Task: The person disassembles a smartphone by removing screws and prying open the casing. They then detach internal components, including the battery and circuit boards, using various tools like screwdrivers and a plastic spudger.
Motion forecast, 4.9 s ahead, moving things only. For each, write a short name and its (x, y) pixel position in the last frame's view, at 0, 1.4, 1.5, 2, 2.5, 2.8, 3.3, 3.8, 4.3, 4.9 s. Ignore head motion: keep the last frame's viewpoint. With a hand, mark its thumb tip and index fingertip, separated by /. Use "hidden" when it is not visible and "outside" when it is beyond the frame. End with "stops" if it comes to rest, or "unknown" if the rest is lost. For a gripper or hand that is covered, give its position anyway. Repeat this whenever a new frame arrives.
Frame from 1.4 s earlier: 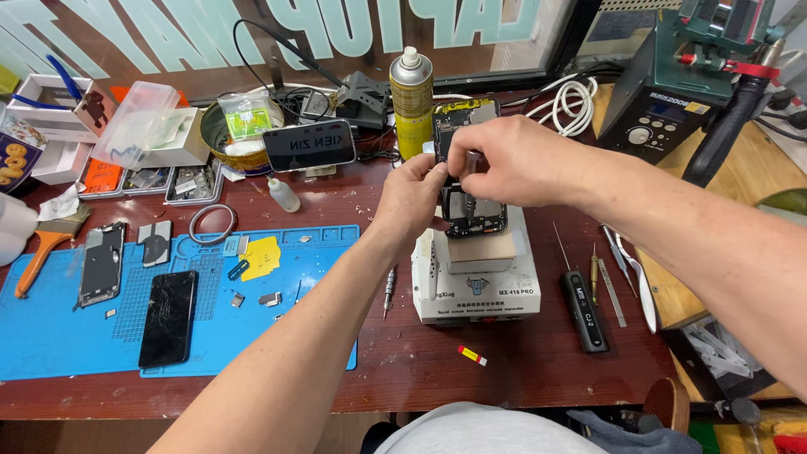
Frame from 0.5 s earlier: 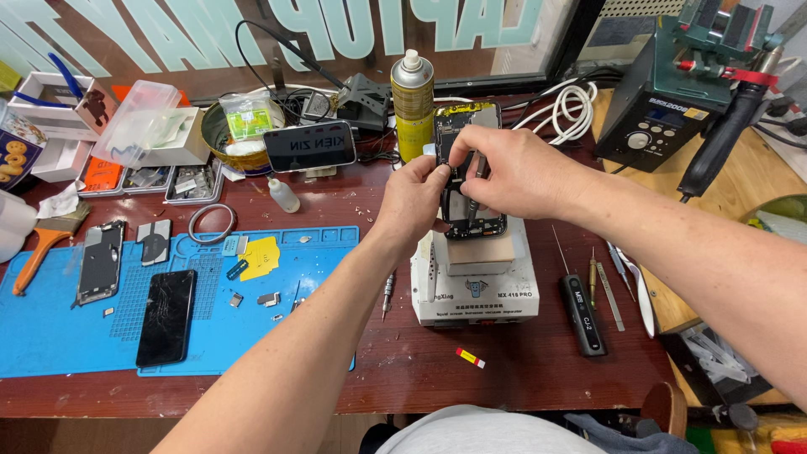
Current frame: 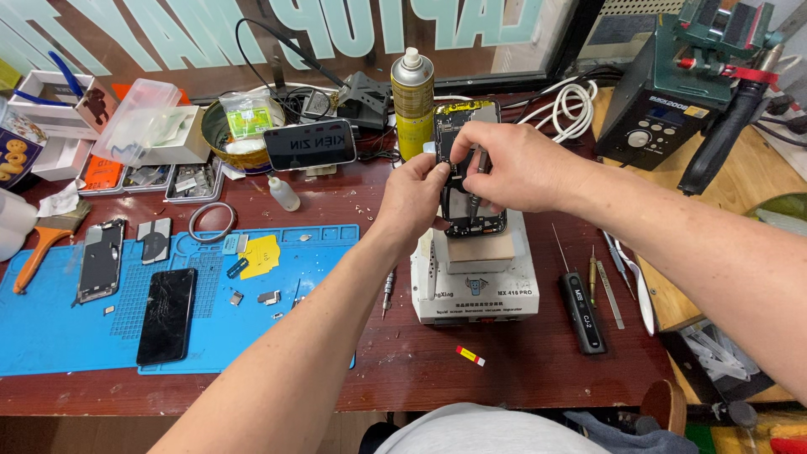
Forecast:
gray precision screwdriver: (478, 184) (469, 183) (469, 182) (470, 180) (471, 184) (470, 176) (469, 177) (464, 177) stops
right hand: (472, 178)/(460, 166) (470, 187)/(459, 174) (470, 185)/(459, 169) (464, 189)/(464, 173) (464, 181)/(453, 162) (460, 183)/(463, 142) (460, 165)/(452, 135) (455, 164)/(442, 136) (456, 166)/(444, 139) (460, 179)/(444, 132)

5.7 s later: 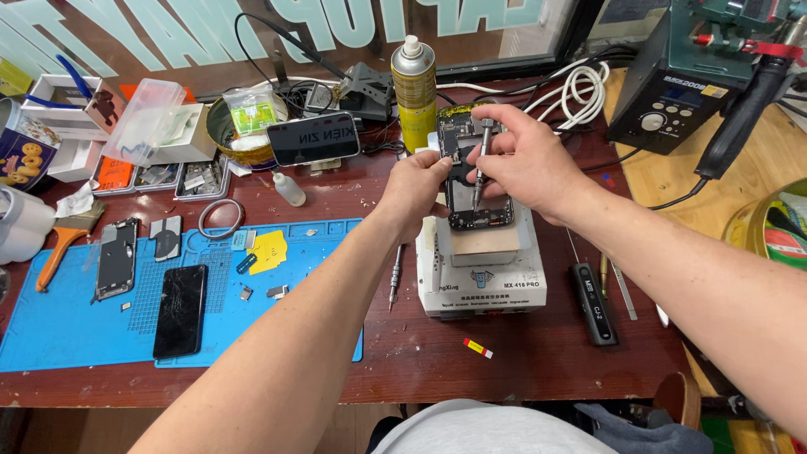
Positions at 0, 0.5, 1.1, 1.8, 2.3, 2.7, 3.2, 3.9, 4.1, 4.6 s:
gray precision screwdriver: (482, 164) (518, 174) (513, 168) (523, 179) (526, 205) (522, 187) (501, 178) (501, 171) (506, 173) (512, 172)
left hand: (451, 159)/(460, 165) (457, 160)/(459, 162) (430, 161)/(430, 156) (464, 231)/(467, 221) stops
right hand: (478, 163)/(472, 115) (509, 171)/(527, 125) (498, 183)/(508, 132) (504, 199)/(508, 196) (511, 212)/(520, 212) (507, 188)/(516, 190) (498, 179)/(501, 179) (493, 176)/(499, 174) (498, 175)/(501, 175) (504, 173)/(506, 178)

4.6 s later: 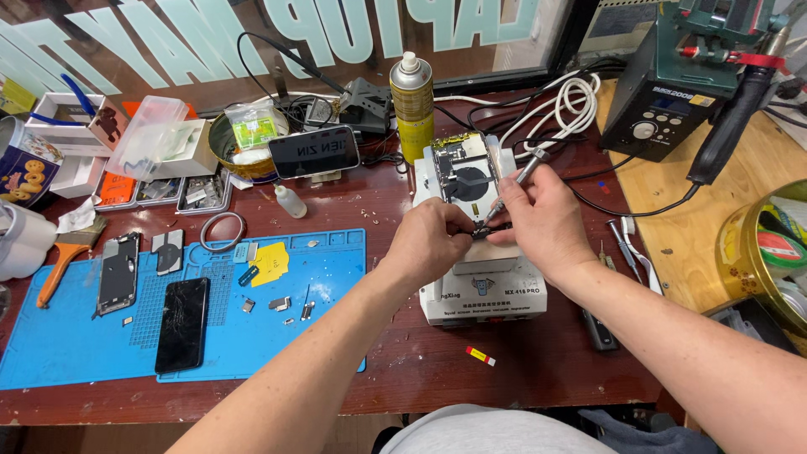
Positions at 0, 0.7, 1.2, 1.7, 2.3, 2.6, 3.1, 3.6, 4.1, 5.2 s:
gray precision screwdriver: (514, 184) (562, 172) (614, 238) (603, 241) stops
left hand: (464, 239)/(468, 228) (467, 240)/(470, 228) (462, 241)/(465, 230) (463, 243)/(466, 230) (463, 240)/(464, 226) (394, 230)/(393, 229) (398, 301)/(383, 297) (390, 291)/(382, 289) (478, 242)/(457, 209) (449, 239)/(451, 226)
right hand: (503, 183)/(505, 187) (557, 159)/(554, 175) (600, 242)/(614, 245) (657, 254)/(657, 254) (605, 228)/(610, 226) (564, 152)/(560, 159) (465, 223)/(463, 220) (510, 246)/(507, 247) (656, 263)/(657, 263) (619, 278)/(622, 264)

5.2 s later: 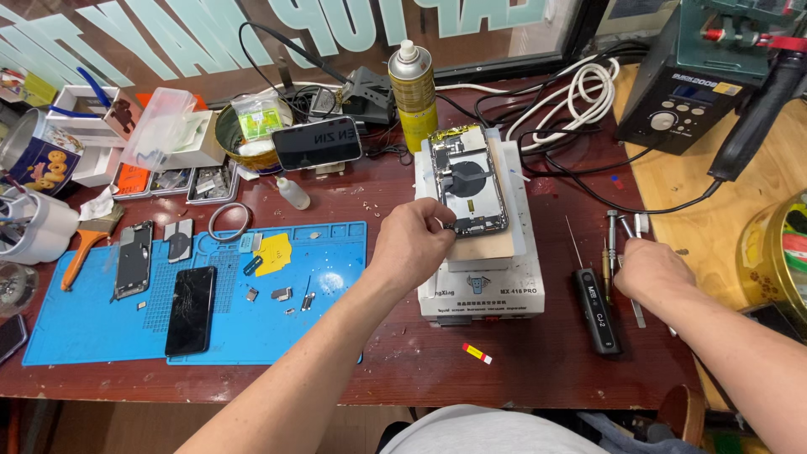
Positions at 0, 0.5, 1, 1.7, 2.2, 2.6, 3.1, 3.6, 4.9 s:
gold precision screwdriver: (607, 270) (607, 270) (612, 277) (602, 223) (512, 179) (506, 200) (499, 211) (481, 258) (508, 204)
left hand: (445, 237)/(449, 224) (445, 233)/(448, 225) (453, 238)/(453, 226) (455, 236)/(454, 230) (461, 238)/(458, 234) (461, 237)/(459, 234) (462, 235)/(459, 233) (461, 233)/(458, 232) (448, 232)/(453, 226)
right hand: (629, 278)/(633, 263) (612, 252)/(623, 249) (607, 270)/(622, 249) (600, 204)/(587, 180) (500, 189)/(491, 190) (490, 207)/(493, 207) (483, 220)/(489, 215) (480, 261)/(469, 244) (493, 211)/(493, 206)

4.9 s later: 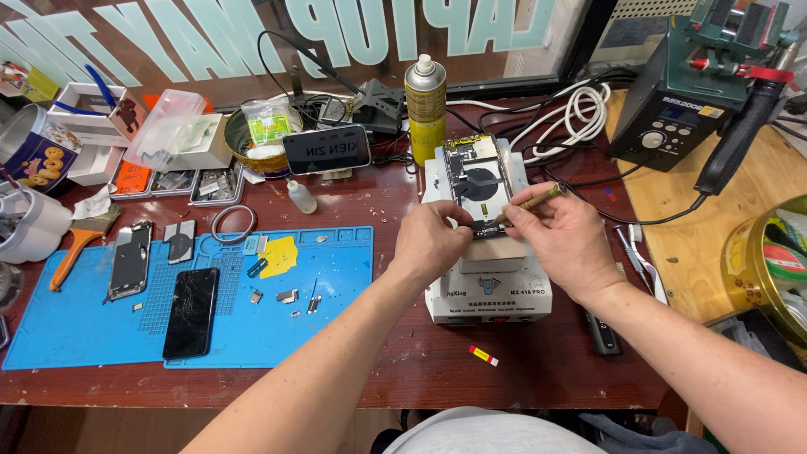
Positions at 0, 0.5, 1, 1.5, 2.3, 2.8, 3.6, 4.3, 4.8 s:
opened smartphone chassis: (479, 185) (484, 185) (488, 186) (485, 184) (454, 180) (454, 180) (454, 180) (454, 180) (477, 189)
gold precision screwdriver: (527, 204) (546, 197) (581, 191) (581, 191) (484, 170) (390, 204) (394, 209) (435, 182) (524, 213)
left hand: (464, 232)/(467, 227) (473, 225)/(474, 220) (480, 231)/(471, 222) (474, 216)/(467, 215) (277, 228)/(276, 220) (264, 314)/(250, 297) (319, 327)/(310, 310) (309, 323)/(298, 309) (468, 249)/(460, 216)
right hand: (511, 211)/(510, 207) (527, 200)/(527, 196) (558, 194)/(557, 189) (560, 193)/(557, 190) (479, 172)/(475, 170) (400, 207)/(400, 206) (405, 215)/(403, 214) (443, 187)/(440, 183) (511, 241)/(509, 215)

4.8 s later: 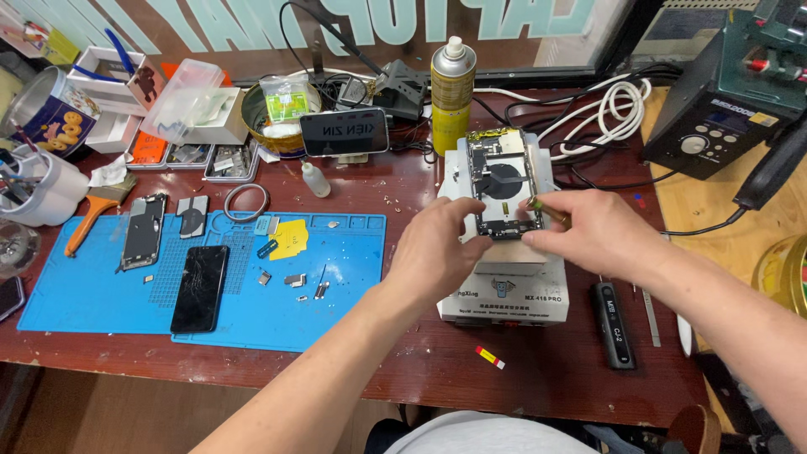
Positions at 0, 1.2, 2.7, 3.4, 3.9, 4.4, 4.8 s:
opened smartphone chassis: (503, 183) (515, 178) (511, 181) (507, 182) (517, 133) (480, 65) (518, 82)
gold precision screwdriver: (550, 212) (538, 195) (615, 264) stops
flat metal pry tool: (651, 317) (651, 317) (660, 331) (549, 166) (599, 151) (756, 4) (587, 85)
left hand: (485, 244)/(479, 209) (492, 239)/(487, 213) (464, 197)/(464, 196) (463, 206)/(474, 197) (440, 130)/(485, 147) (417, 46)/(536, 47) (451, 61)/(572, 70)
right hand: (531, 238)/(530, 211) (522, 224)/(525, 221) (650, 301)/(652, 287) (530, 198)/(537, 197) (549, 155)/(546, 148) outside (634, 54)/(607, 65)

